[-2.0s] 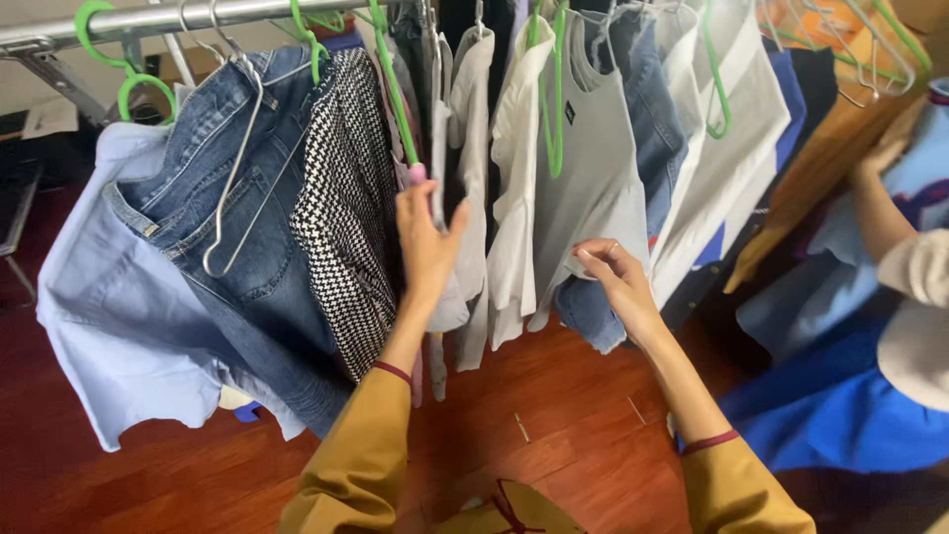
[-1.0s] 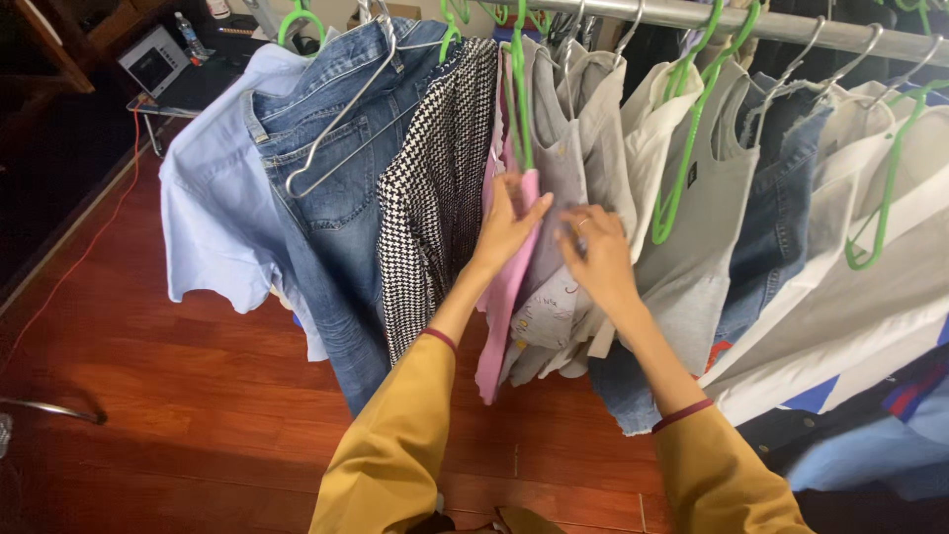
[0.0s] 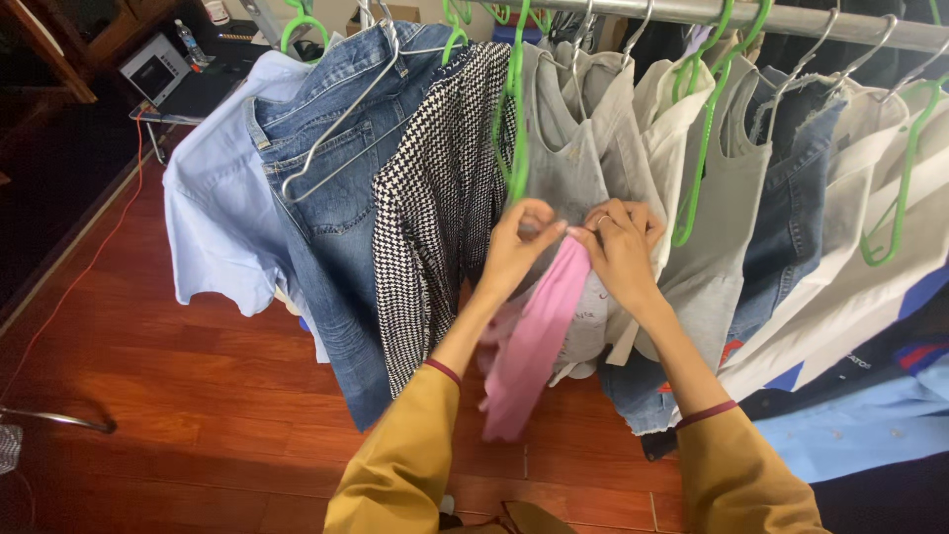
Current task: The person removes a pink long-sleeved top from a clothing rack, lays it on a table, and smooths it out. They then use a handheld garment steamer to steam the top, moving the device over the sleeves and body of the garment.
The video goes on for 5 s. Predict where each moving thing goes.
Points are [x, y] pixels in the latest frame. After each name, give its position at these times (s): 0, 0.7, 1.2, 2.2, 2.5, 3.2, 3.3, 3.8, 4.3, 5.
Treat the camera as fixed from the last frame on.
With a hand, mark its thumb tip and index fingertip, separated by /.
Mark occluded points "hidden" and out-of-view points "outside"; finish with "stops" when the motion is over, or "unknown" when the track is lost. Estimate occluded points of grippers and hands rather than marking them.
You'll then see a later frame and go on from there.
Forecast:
pink long-sleeved top: [537, 334] [578, 330] [573, 324] outside outside outside outside outside outside outside
left hand: [565, 226]/[550, 212] [514, 291]/[519, 271] [534, 279]/[520, 261] [552, 511]/[538, 499] outside outside outside outside outside outside
right hand: [569, 231]/[587, 237] [660, 238]/[662, 262] [741, 274]/[772, 279] outside outside outside outside outside outside outside

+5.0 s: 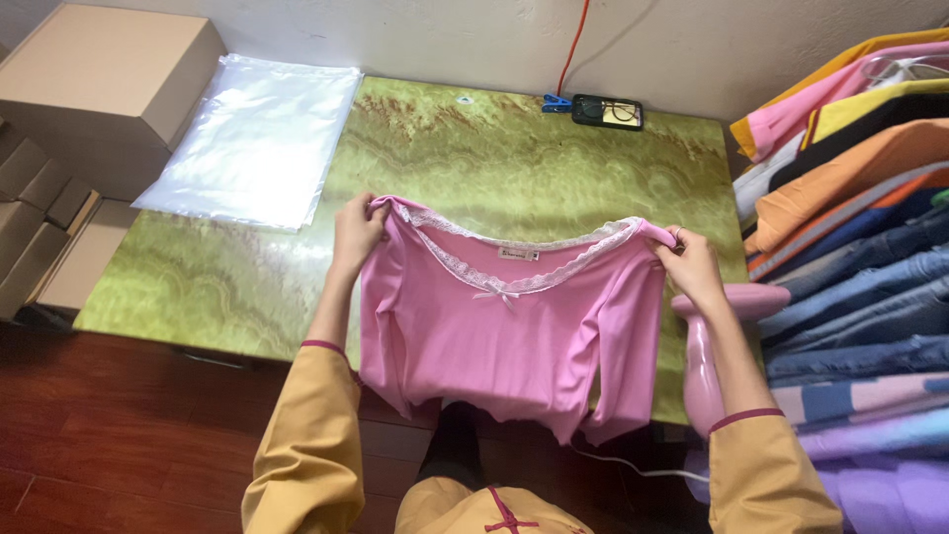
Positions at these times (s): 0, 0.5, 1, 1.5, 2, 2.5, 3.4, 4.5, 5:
pink long-sleeved top: [507, 334] [502, 267] [502, 249] [502, 234] [500, 232] [493, 239] [492, 225] [487, 209] [484, 212]
left hand: [391, 206]/[386, 210] [416, 141]/[408, 145] [476, 183]/[467, 167] [467, 166]/[453, 155] [466, 165]/[460, 147] [398, 202]/[382, 193] [415, 165]/[419, 155] [422, 145]/[426, 155] [387, 141]/[393, 149]
right hand: [651, 245]/[651, 240] [599, 177]/[603, 173] [534, 199]/[549, 182] [521, 185]/[533, 170] [519, 179]/[531, 154] [486, 208]/[489, 186] [442, 156]/[434, 143] [409, 139]/[433, 114] [424, 147]/[432, 128]

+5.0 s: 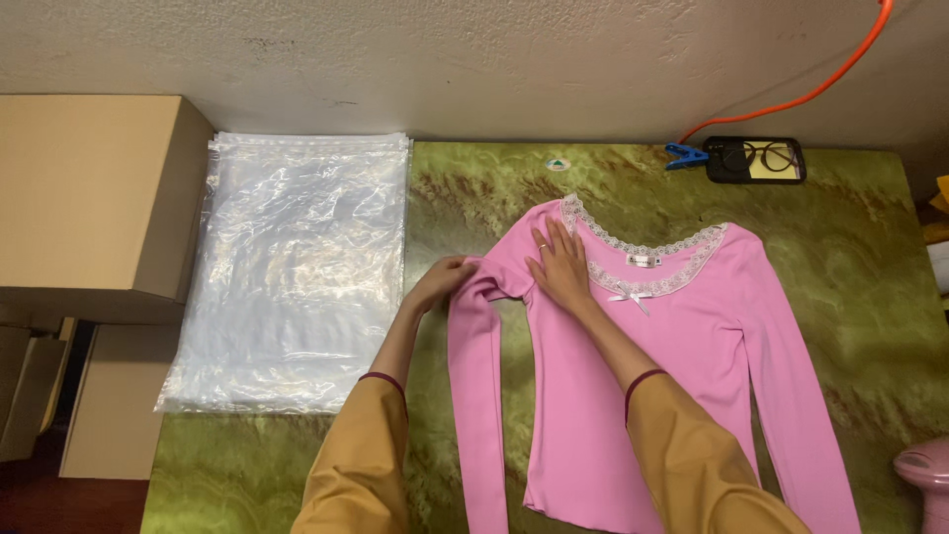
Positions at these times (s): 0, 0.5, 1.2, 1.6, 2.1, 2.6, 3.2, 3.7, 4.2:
pink long-sleeved top: [641, 371] [642, 384] [642, 381] [637, 396] [640, 391] [636, 393] [635, 382] [633, 371] [632, 372]
left hand: [482, 269]/[484, 267] [474, 291]/[457, 296] [460, 372]/[459, 366] [446, 414]/[441, 400] [458, 365]/[441, 361] [435, 347]/[427, 343] [472, 295]/[470, 300] [477, 268]/[472, 267] [479, 260]/[475, 262]
right hand: [527, 260]/[532, 229] [528, 317]/[537, 279] [526, 323]/[524, 293] [525, 338]/[523, 302] [493, 356]/[500, 350] [505, 354]/[513, 350] [507, 313]/[519, 313] [524, 293]/[522, 297] [519, 285]/[529, 303]

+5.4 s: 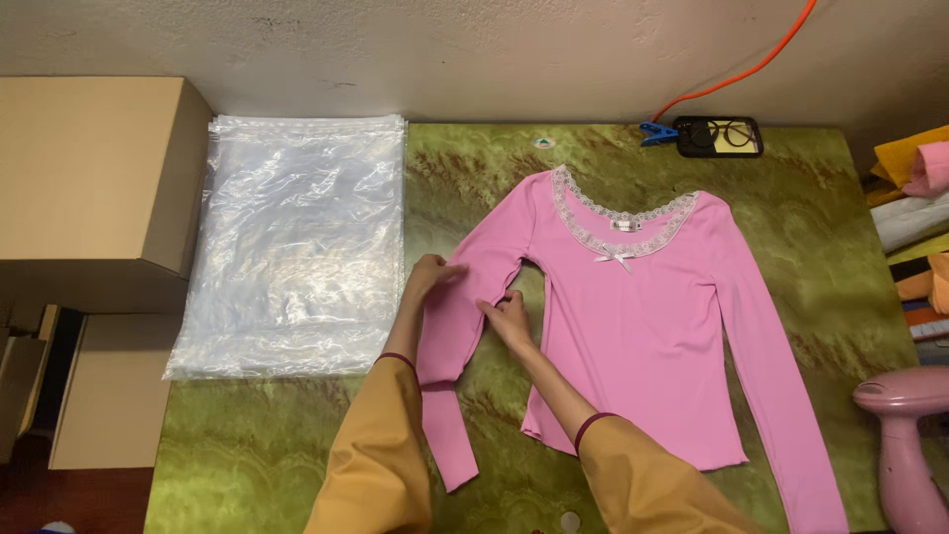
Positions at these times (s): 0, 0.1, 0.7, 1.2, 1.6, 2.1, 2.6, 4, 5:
pink long-sleeved top: [626, 323] [626, 325] [638, 342] [644, 365] [651, 389] [651, 391] [635, 403] [628, 355] [633, 347]
left hand: [465, 270]/[451, 273] [458, 286]/[444, 284] [450, 339]/[454, 339] [452, 349]/[454, 343] [457, 381]/[442, 373] [444, 396]/[444, 401] [427, 438]/[411, 417] [569, 390]/[576, 363] [583, 324]/[549, 300]
right hand: [481, 302]/[504, 294] [473, 308]/[495, 299] [493, 309]/[479, 313] [480, 389]/[479, 381] [491, 409]/[494, 402] [482, 429]/[485, 421] [450, 461]/[468, 430] [664, 413]/[677, 388] [675, 328]/[693, 298]

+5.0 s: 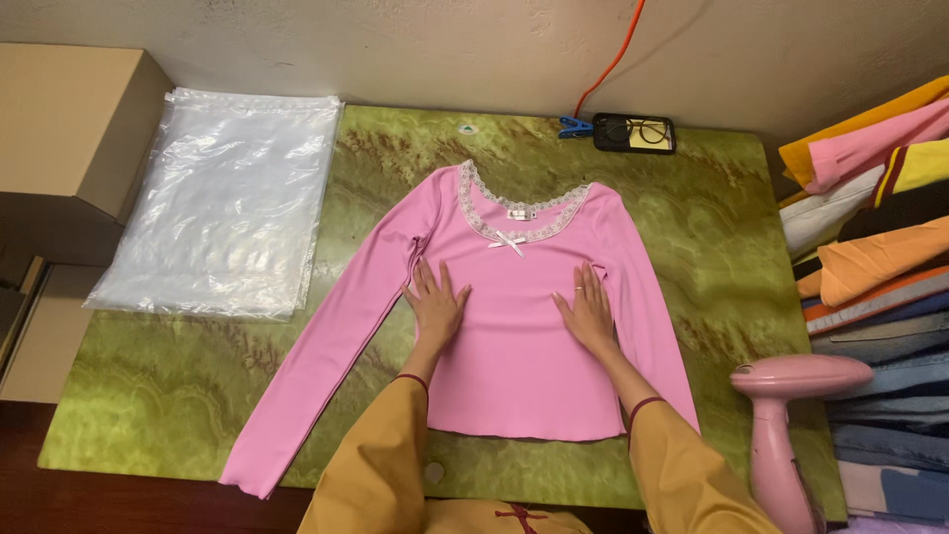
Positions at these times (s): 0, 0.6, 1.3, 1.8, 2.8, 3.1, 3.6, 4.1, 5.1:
pink long-sleeved top: [516, 311] [516, 318] [516, 303] [502, 300] [498, 299] [494, 294] [503, 295] stops
pink handheld garment steamer: [773, 433] [773, 433] [773, 433] [773, 433] [773, 433] [773, 433] [773, 433] [768, 428] [592, 340]
left hand: [469, 286]/[443, 263] [453, 227]/[432, 209] [548, 221]/[542, 196] [612, 259]/[610, 234] [664, 264]/[649, 237] [664, 274]/[648, 242] [667, 340]/[661, 304] [601, 357]/[598, 326] [549, 346]/[532, 311]
right hand: [555, 297]/[578, 271] [557, 242]/[573, 222] [644, 257]/[664, 244] [662, 252]/[675, 256] [665, 306]/[683, 278] [672, 356]/[708, 325] [725, 407]/[758, 385] [750, 485]/[815, 478] [584, 389]/[603, 367]

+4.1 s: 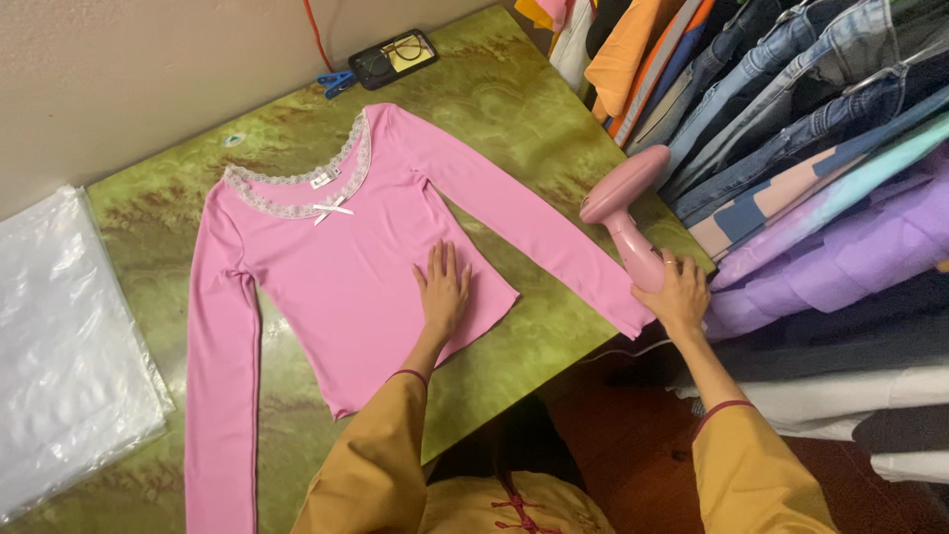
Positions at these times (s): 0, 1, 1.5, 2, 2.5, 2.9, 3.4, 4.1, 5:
pink handheld garment steamer: [630, 237] [451, 259] [407, 206] [409, 238] [398, 198] [427, 211] [401, 152] [417, 201] [445, 252]
left hand: [469, 268]/[452, 244] [420, 288]/[388, 268] [422, 287]/[390, 267] [396, 250]/[337, 232] [387, 244]/[338, 232] [393, 217]/[354, 191] [390, 211]/[353, 189] [342, 228]/[328, 201] [355, 248]/[338, 230]
right hand: [630, 289]/[665, 252] [449, 304]/[462, 275] [400, 240]/[420, 220] [408, 270]/[420, 244] [388, 227]/[405, 212] [411, 241]/[430, 221] [377, 168]/[399, 161] [407, 228]/[420, 208] [446, 288]/[455, 260]

